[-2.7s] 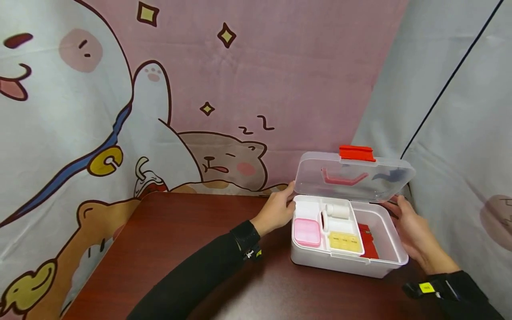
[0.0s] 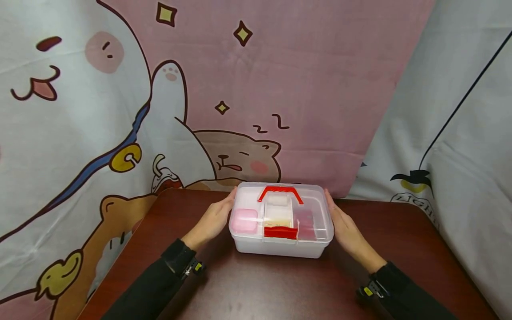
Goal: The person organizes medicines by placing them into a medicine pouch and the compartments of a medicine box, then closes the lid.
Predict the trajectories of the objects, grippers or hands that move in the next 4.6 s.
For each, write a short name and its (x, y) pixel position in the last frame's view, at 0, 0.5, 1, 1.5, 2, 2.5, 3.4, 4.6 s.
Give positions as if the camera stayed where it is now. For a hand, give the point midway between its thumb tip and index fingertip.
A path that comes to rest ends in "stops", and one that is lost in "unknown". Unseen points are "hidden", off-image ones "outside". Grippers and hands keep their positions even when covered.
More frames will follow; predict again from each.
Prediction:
left hand: (238, 193) (236, 202) (244, 209) (249, 203) (267, 203) (274, 210) (278, 217) unknown
right hand: (331, 199) (334, 213) (329, 219) (332, 211) (316, 207) (308, 211) (301, 222) unknown

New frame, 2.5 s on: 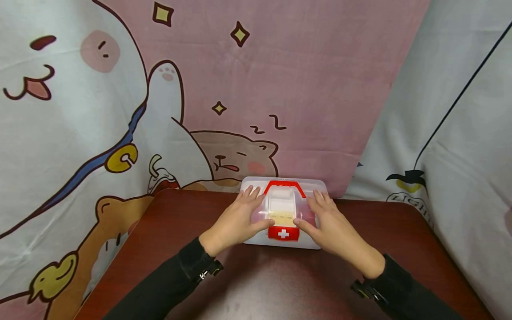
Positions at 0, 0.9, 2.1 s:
right hand: (305, 211) (298, 222) unknown

